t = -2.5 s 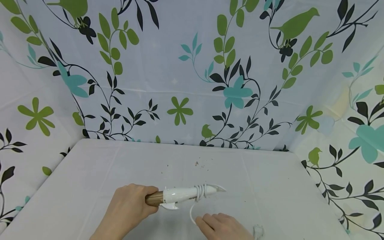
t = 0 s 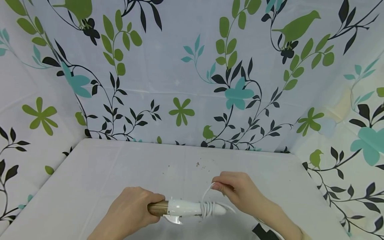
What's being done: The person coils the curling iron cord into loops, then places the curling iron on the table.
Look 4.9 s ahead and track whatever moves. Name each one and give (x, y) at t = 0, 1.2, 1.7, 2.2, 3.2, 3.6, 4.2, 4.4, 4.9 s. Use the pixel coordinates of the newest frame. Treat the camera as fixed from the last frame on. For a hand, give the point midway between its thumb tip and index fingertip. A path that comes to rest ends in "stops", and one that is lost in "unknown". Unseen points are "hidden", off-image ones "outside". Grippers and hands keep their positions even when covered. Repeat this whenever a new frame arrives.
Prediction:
white and gold curling iron with cord: (181, 208) (181, 207) (181, 201) (181, 197) (174, 192) (174, 192) (176, 195) (176, 197) (178, 202)
left hand: (153, 213) (157, 207) (156, 204) (154, 203) (148, 201) (148, 201) (151, 203) (150, 205) (151, 208)

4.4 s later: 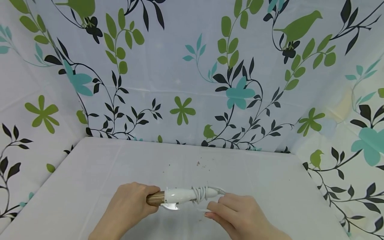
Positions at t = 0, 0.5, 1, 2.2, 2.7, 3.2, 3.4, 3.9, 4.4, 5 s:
white and gold curling iron with cord: (178, 195) (180, 200) (181, 204) (180, 206) (180, 203) (179, 201) (179, 200) (175, 194) stops
left hand: (151, 203) (152, 207) (152, 209) (156, 209) (157, 205) (153, 205) (152, 205) (148, 201) stops
right hand: (203, 214) (205, 198) (206, 187) (199, 193) (194, 205) (190, 219) (188, 217) unknown

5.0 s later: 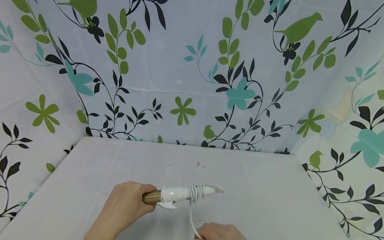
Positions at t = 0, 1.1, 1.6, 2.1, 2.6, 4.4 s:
white and gold curling iron with cord: (174, 194) (177, 197) (178, 200) (181, 204) stops
left hand: (149, 202) (151, 205) (152, 206) (154, 209) (154, 208) (159, 205)
right hand: outside (197, 209) (197, 194) (198, 184) (204, 183) (198, 207)

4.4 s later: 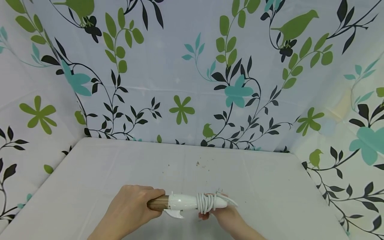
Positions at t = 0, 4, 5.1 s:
white and gold curling iron with cord: (181, 202) (178, 193) (179, 200)
left hand: (159, 204) (151, 201) (149, 208)
right hand: (198, 205) (189, 221) (198, 172)

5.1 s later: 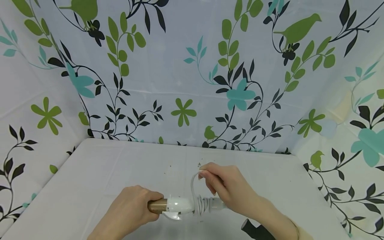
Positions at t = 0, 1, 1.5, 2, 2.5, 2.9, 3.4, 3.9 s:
white and gold curling iron with cord: (179, 205) (182, 211) (183, 210) (182, 206) (183, 204) (183, 202) (180, 198) (179, 196)
left hand: (150, 211) (154, 214) (156, 213) (154, 210) (158, 207) (156, 205) (153, 203) (152, 202)
right hand: (198, 177) (199, 177) (197, 192) (193, 204) (195, 212) (189, 215) (188, 224) (188, 230)

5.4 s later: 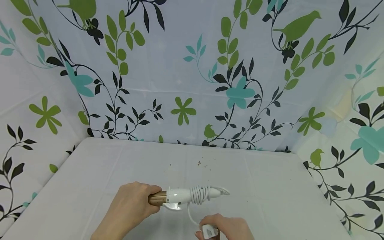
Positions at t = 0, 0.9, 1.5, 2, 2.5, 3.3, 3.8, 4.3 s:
white and gold curling iron with cord: (179, 195) (180, 203) (185, 212) (188, 212) stops
left hand: (152, 204) (152, 208) (157, 213) (163, 210) (169, 207) (178, 214) (177, 217) unknown

